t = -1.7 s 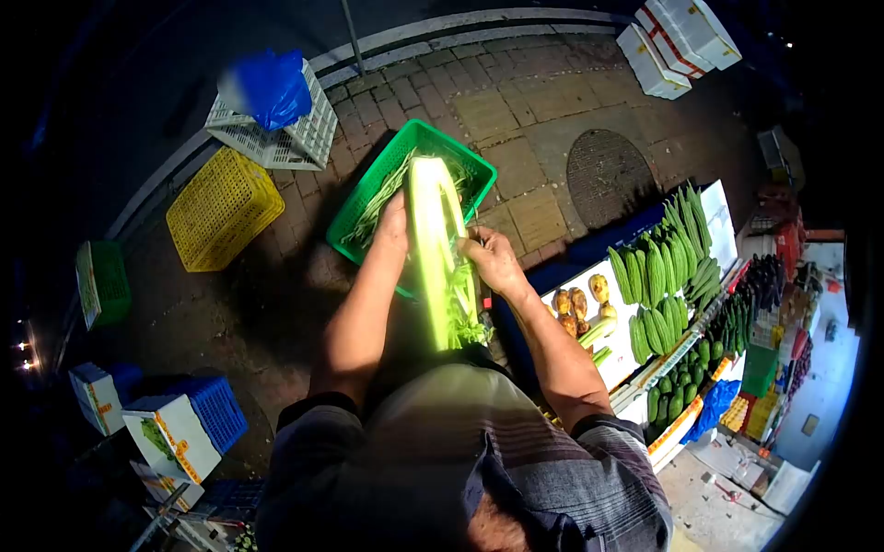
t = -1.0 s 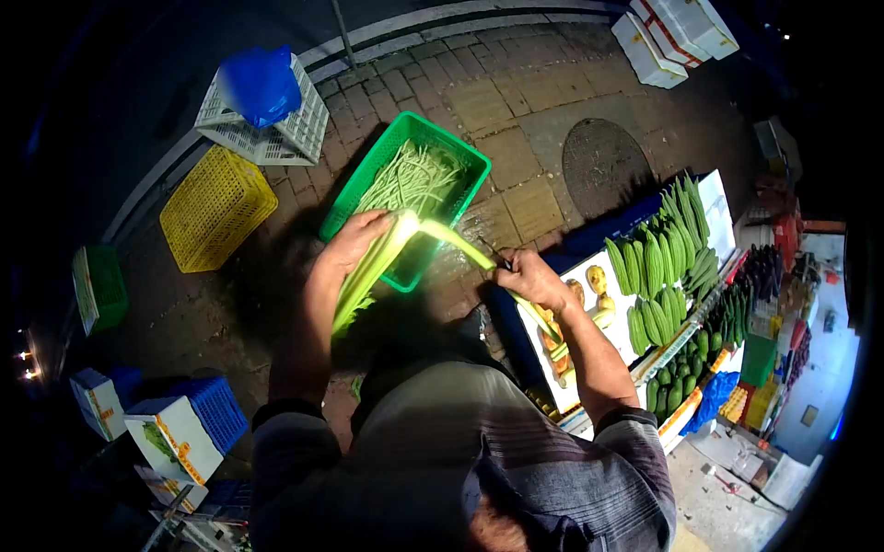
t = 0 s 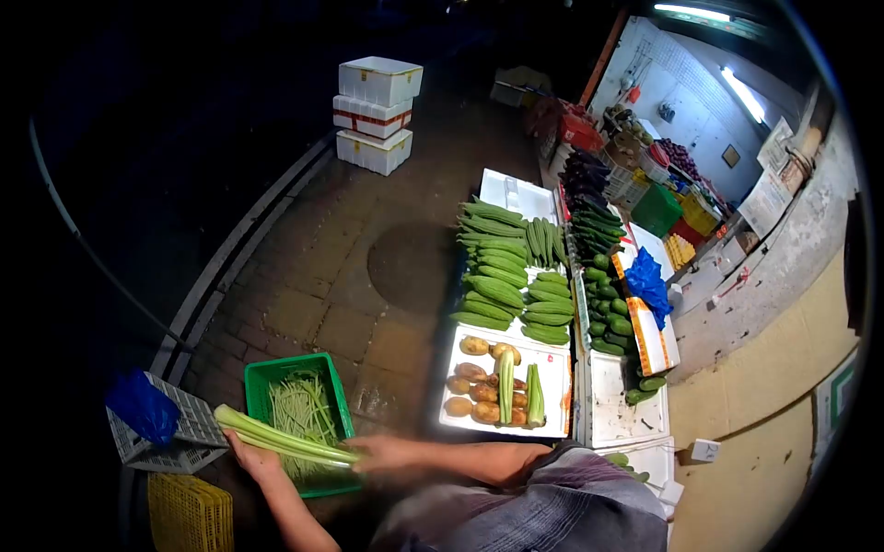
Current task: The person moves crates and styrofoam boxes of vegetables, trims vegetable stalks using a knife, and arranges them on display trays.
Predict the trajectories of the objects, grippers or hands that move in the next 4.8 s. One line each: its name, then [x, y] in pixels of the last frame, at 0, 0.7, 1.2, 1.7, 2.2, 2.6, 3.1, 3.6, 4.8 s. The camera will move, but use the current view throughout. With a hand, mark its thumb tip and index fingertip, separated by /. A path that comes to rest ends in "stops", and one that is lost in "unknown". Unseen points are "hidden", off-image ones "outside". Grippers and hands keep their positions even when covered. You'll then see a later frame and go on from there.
pale green celery bunch: [286, 442] [342, 457] [366, 469] [419, 461] [366, 417] [344, 427] [313, 466] [306, 483] [272, 480]
red-handled knife: hidden hidden hidden [472, 457] [424, 417] [389, 417] [340, 438] [321, 414] [299, 448]
left hand: [226, 430]/[230, 416] [272, 447]/[287, 437] [313, 450]/[308, 449] [424, 469]/[407, 440] [381, 418]/[371, 406] [356, 421]/[344, 412] [329, 447]/[314, 445] [323, 458]/[309, 455] [287, 468]/[282, 461]
right hand: [356, 470]/[342, 445] [393, 462]/[383, 455] [402, 467]/[395, 457] [422, 452]/[425, 457] [401, 410]/[394, 404] [384, 425]/[378, 413] [335, 445]/[335, 438] [312, 421]/[314, 414] [293, 452]/[295, 449]

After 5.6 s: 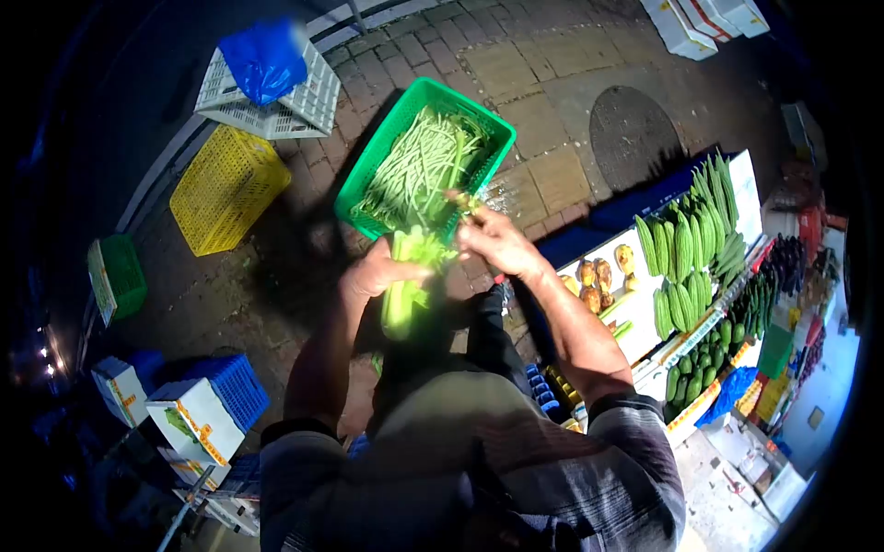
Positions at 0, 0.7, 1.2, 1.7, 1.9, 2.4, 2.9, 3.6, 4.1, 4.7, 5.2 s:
pale green celery bunch: [406, 279] [433, 284] [537, 278] [631, 327] [629, 338] [619, 332] stops
pale green celery bunch: [613, 306] [613, 306] [613, 306] [613, 306] [613, 306] [612, 314] [644, 316] [593, 239] [543, 251] [511, 251] [366, 271]
red-handled knife: [483, 244] [489, 265] [572, 315] hidden hidden hidden [595, 382] [569, 384] [587, 295] [550, 275] [550, 223]
left hand: [425, 275]/[434, 249] [462, 286]/[467, 273] [576, 261]/[573, 247] [665, 318]/[657, 314] [656, 320]/[644, 310] [633, 310]/[627, 295] [654, 312]/[653, 295] [603, 156]/[623, 175] [570, 225]/[570, 187] [534, 282]/[527, 217] [392, 258]/[390, 219]
right hand: [457, 231]/[446, 203] [484, 273]/[490, 269] [583, 277]/[580, 275] [608, 359]/[608, 352] [607, 364]/[609, 360] [603, 355]/[601, 361] [610, 364]/[599, 363] [580, 361]/[569, 356] [575, 284]/[574, 271] [524, 273]/[530, 251] [533, 231]/[538, 216]

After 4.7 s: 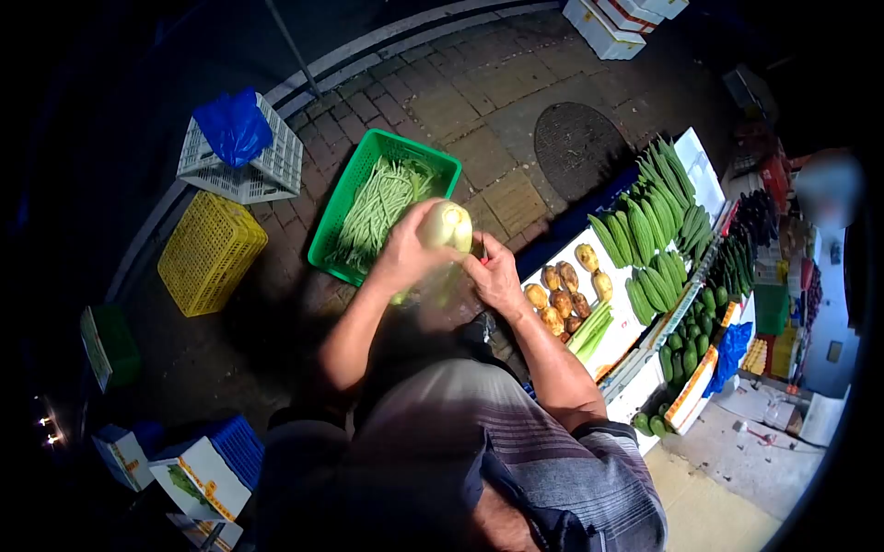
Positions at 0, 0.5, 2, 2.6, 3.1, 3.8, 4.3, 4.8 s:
pale green celery bunch: [441, 237] [332, 281] [399, 261] [398, 266] [372, 262] [406, 250] [408, 236] [393, 248]
red-handled knife: [482, 255] [475, 214] [419, 261] [417, 260] [424, 254] [435, 261] [429, 246] [416, 246]
single celery stalk: [461, 241] [460, 239] [390, 196] stops
left hand: [460, 254]/[445, 205] [350, 263]/[345, 234] [414, 275]/[416, 252] [407, 279]/[406, 256] [382, 274]/[373, 242] [377, 226]/[360, 210] [412, 240]/[406, 229] [395, 250]/[388, 242]
right hand: [459, 256]/[462, 239] [461, 223]/[466, 212] [421, 271]/[418, 243] [420, 266]/[412, 244] [403, 239]/[408, 225] [415, 272]/[408, 236] [434, 252]/[430, 239] [415, 253]/[415, 245]

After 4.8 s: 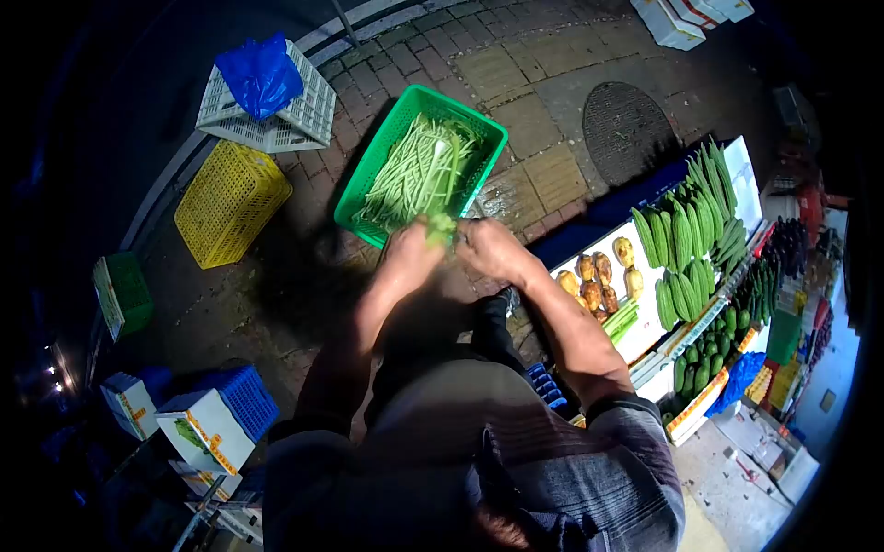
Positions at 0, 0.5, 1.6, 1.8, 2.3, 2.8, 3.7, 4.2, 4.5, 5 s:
pale green celery bunch: [617, 319] [617, 319] [610, 327] [608, 327] [604, 328] [622, 345] [662, 173] [691, 114] [721, 91] [752, 89]
pale green celery bunch: [435, 232] [459, 263] [612, 324] [612, 322] [609, 321] [624, 337] [669, 155] [698, 99] [726, 77] [754, 76]
pale green celery bunch: [624, 327] [624, 327] [629, 338] [623, 337] [614, 339] [634, 354] [675, 187] [698, 129] [726, 105] [754, 101]
red-handled knife: [463, 236] hidden [615, 353] [609, 352] [602, 371] [612, 377] hidden hidden hidden hidden
left hand: [439, 240]/[431, 228] [462, 211]/[459, 211] [610, 334]/[602, 328] [610, 333]/[603, 325] [607, 330]/[602, 324] [641, 349]/[632, 345] [668, 165]/[661, 167] [663, 104]/[654, 102] [698, 80]/[690, 81] [745, 79]/[743, 86]
right hand: [461, 244]/[461, 234] [483, 289]/[486, 270] [615, 348]/[616, 356] [607, 350]/[611, 354] [607, 354]/[606, 350] [611, 370]/[608, 367] [670, 207]/[662, 205] [720, 137]/[712, 133] [749, 110]/[741, 108] [759, 92]/[754, 95]

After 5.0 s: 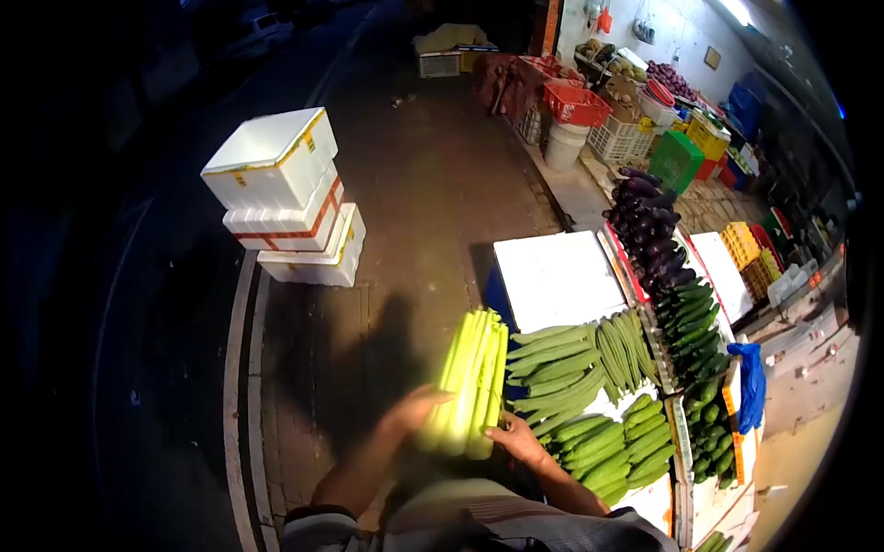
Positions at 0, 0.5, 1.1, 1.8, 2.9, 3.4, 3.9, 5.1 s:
pale green celery bunch: [467, 384] [500, 302] [549, 286] [550, 295] [549, 299] [549, 299] hidden hidden
pale green celery bunch: [447, 381] [490, 291] [546, 273] [549, 284] [548, 288] [548, 288] hidden hidden
pale green celery bunch: [489, 388] [508, 319] [551, 300] [548, 309] [548, 309] [548, 309] hidden hidden
red-handled knife: hidden hidden [535, 309] [527, 322] [420, 509] outside hidden outside
left hand: [449, 399]/[457, 391] [487, 300]/[493, 303] [545, 277]/[546, 284] [542, 286]/[538, 283] [478, 385]/[472, 384] [541, 530]/[538, 528] outside outside
right hand: [485, 430]/[484, 420] [500, 342]/[502, 340] [539, 292]/[538, 304] [536, 309]/[536, 320] [452, 504]/[450, 502] outside outside outside

